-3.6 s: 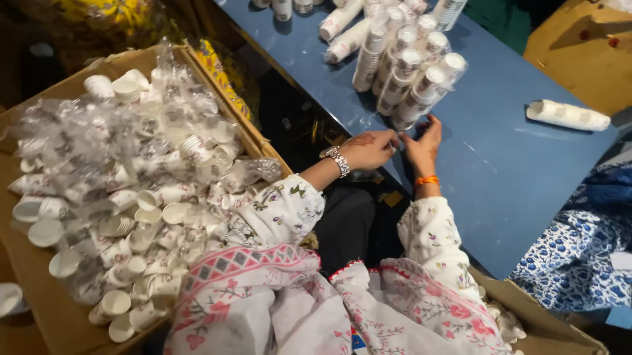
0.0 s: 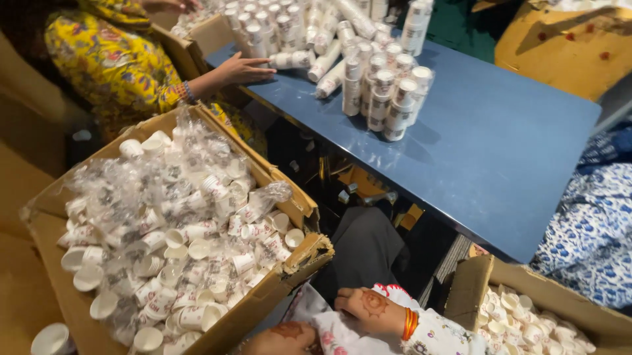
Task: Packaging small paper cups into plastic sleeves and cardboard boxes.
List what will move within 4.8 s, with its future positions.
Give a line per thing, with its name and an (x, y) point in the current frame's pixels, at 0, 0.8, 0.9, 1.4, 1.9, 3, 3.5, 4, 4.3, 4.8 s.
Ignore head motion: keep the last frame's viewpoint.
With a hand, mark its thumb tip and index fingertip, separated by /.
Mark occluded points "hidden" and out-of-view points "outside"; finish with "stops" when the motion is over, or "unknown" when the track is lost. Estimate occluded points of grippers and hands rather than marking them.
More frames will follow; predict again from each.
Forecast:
tall stack of white paper cups: hidden hidden hidden hidden hidden (248, 243) (248, 247) (262, 250) (254, 235) (258, 247)
left hand: outside/(321, 354) (260, 297)/(253, 278) (260, 298)/(256, 278) (265, 282)/(266, 276) (271, 280)/(270, 285) (262, 261)/(252, 248) (258, 256)/(251, 225) (269, 264)/(262, 236) (265, 251)/(253, 226) (237, 231)/(245, 224)
right hand: (349, 326)/(339, 315) (258, 268)/(249, 267) (266, 271)/(259, 270) (274, 270)/(264, 256) (278, 268)/(262, 251) (251, 239)/(243, 225) (255, 242)/(247, 230) (252, 238)/(249, 229) (249, 241)/(246, 224) (246, 267)/(245, 233)

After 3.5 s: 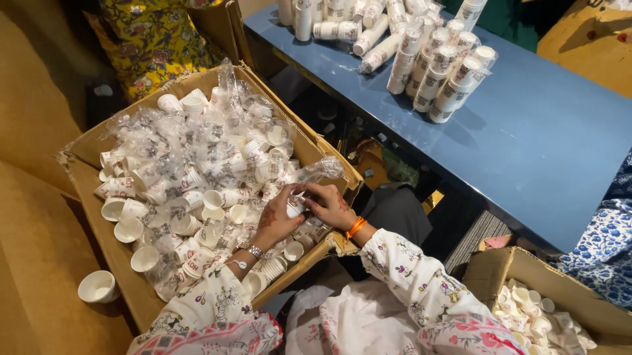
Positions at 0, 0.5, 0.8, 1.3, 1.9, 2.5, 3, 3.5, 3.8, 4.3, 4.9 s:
tall stack of white paper cups: (295, 205) (305, 211) (298, 196) (304, 207) (306, 215) (304, 209) (302, 212) (303, 199) (301, 193) (310, 203) (307, 199)
short stack of white paper cups: hidden hidden hidden hidden hidden hidden hidden (283, 161) (293, 179) (283, 169) (283, 173)
left hand: (303, 216)/(298, 185) (307, 226)/(300, 199) (304, 213)/(292, 187) (282, 189)/(285, 185) (263, 198)/(254, 183) (273, 152)/(271, 137) (250, 139)/(254, 132) (280, 173)/(273, 166) (294, 208)/(294, 190) (305, 213)/(319, 163) (331, 225)/(331, 191)
right hand: (305, 200)/(298, 188) (304, 196)/(300, 187) (297, 200)/(294, 183) (292, 225)/(291, 192) (303, 230)/(298, 207) (302, 227)/(292, 205) (302, 226)/(292, 205) (299, 215)/(299, 181) (297, 209)/(300, 170) (305, 213)/(306, 174) (298, 214)/(305, 171)

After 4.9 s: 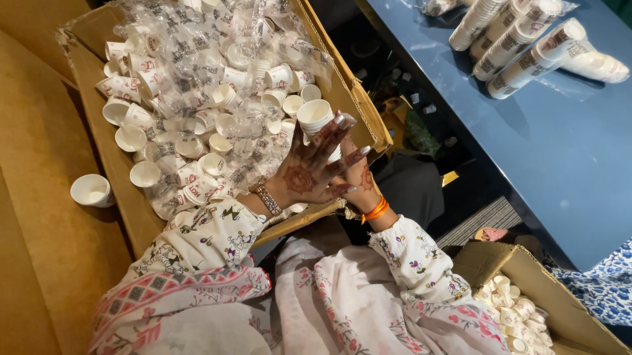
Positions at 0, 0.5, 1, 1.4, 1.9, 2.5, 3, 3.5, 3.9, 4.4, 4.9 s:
tall stack of white paper cups: (334, 153) (331, 144) (329, 145) (327, 146) (330, 150) (323, 160) (323, 165) (310, 169) (322, 165) (389, 165) (515, 113)
short stack of white paper cups: (315, 117) (295, 105) hidden hidden hidden hidden hidden hidden hidden hidden hidden
short stack of white paper cups: hidden hidden (275, 74) (275, 70) (294, 154) (286, 172) (271, 161) hidden hidden hidden hidden
white paper cup with red print: hidden hidden hidden hidden (283, 119) (286, 132) (264, 113) (287, 117) (267, 112) (290, 124) (311, 138)
left hand: (353, 188)/(365, 152) (313, 151)/(313, 120) (281, 106)/(275, 61) (281, 93)/(268, 51) (296, 140)/(294, 108) (289, 157)/(294, 136) (278, 142)/(285, 126) (298, 132)/(293, 115) (285, 121)/(280, 115) (306, 136)/(307, 136) (319, 154)/(316, 145)
right hand: (320, 167)/(339, 121) (320, 160)/(336, 120) (319, 166)/(331, 124) (320, 168)/(327, 126) (319, 166)/(335, 125) (317, 183)/(325, 137) (316, 186)/(317, 145) (314, 191)/(315, 148) (350, 188)/(343, 137) (359, 182)/(363, 145) (480, 124)/(508, 118)

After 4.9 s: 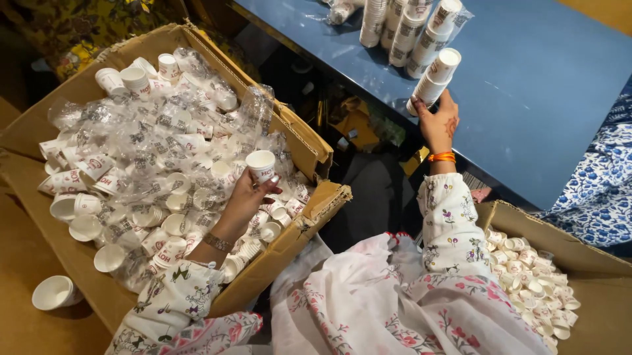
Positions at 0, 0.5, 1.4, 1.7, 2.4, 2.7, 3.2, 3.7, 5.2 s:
tall stack of white paper cups: (433, 81) (441, 80) (440, 69) (428, 78) (428, 78) (428, 78) (428, 78) (428, 78) (443, 70)
white paper cup with red print: (261, 166) (297, 173) hidden hidden hidden hidden hidden hidden hidden
dented white paper cup: hidden hidden hidden (279, 203) (285, 171) (290, 173) (289, 177) (366, 133) hidden
left hand: (272, 178)/(269, 169) (299, 200)/(296, 178) (279, 230)/(282, 209) (278, 221)/(268, 190) (278, 192)/(272, 154) (277, 182)/(274, 162) (279, 185)/(278, 166) (303, 197)/(303, 173) (278, 216)/(280, 221)
right hand: (413, 100)/(436, 85) (302, 193)/(272, 177) (413, 91)/(446, 73) (426, 107)/(457, 95) (278, 198)/(277, 167) (282, 194)/(281, 168) (289, 188)/(286, 170) (376, 144)/(401, 102) (416, 95)/(439, 75)

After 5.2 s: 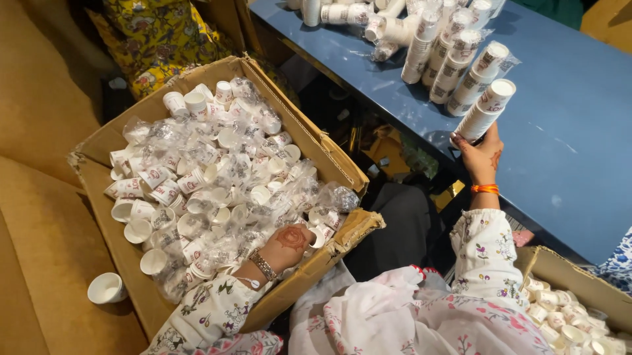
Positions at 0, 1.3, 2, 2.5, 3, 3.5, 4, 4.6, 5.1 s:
tall stack of white paper cups: (484, 112) (507, 132) (507, 132) (474, 117) (461, 117) (434, 193) (451, 201) (445, 189) (445, 207)
clear printed plastic sleeve: (338, 198) (417, 223) (549, 163) (481, 101) (457, 116) (430, 189) (445, 199) (439, 188) (437, 207)
left hand: (306, 239)/(307, 244) (425, 188)/(443, 167) (481, 132)/(483, 136) (454, 110)/(451, 113) (449, 127)/(446, 124) (429, 107)/(439, 117) (467, 160)/(464, 165) (449, 128)/(440, 136) (431, 157)/(425, 165)
right hand: (454, 134)/(479, 117) (441, 215)/(438, 190) (525, 136)/(535, 127) (492, 112)/(489, 111) (482, 126)/(479, 118) (461, 123)/(465, 116) (477, 130)/(481, 125) (452, 145)/(455, 133) (442, 157)/(433, 162)

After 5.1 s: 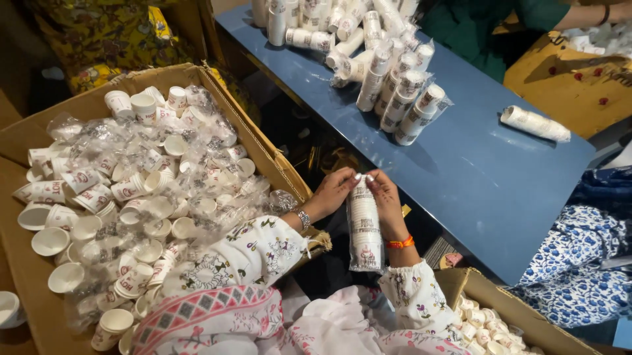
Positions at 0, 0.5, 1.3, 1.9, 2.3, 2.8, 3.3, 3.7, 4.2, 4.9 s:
tall stack of white paper cups: (364, 225) (351, 244) (353, 243) (353, 240) (353, 239) (352, 242) (355, 231) (356, 220) (418, 137) (415, 130)
clear printed plastic sleeve: (364, 225) (350, 245) (353, 243) (353, 241) (353, 239) (352, 242) (355, 232) (356, 221) (418, 137) (415, 130)
left hand: (361, 177)/(357, 184) (349, 210)/(348, 207) (351, 206)/(349, 208) (352, 206)/(349, 208) (354, 204)/(351, 206) (354, 206)/(351, 205) (355, 193)/(351, 201) (350, 183)/(360, 192) (368, 226)/(372, 230) (363, 222)/(368, 230)
right hand: (370, 177)/(362, 181) (356, 204)/(345, 206) (357, 204)/(346, 206) (358, 203)/(347, 204) (358, 202)/(348, 205) (359, 203)/(349, 206) (361, 215)/(362, 197) (356, 222)/(356, 193) (397, 153)/(415, 148) (398, 159)/(423, 142)

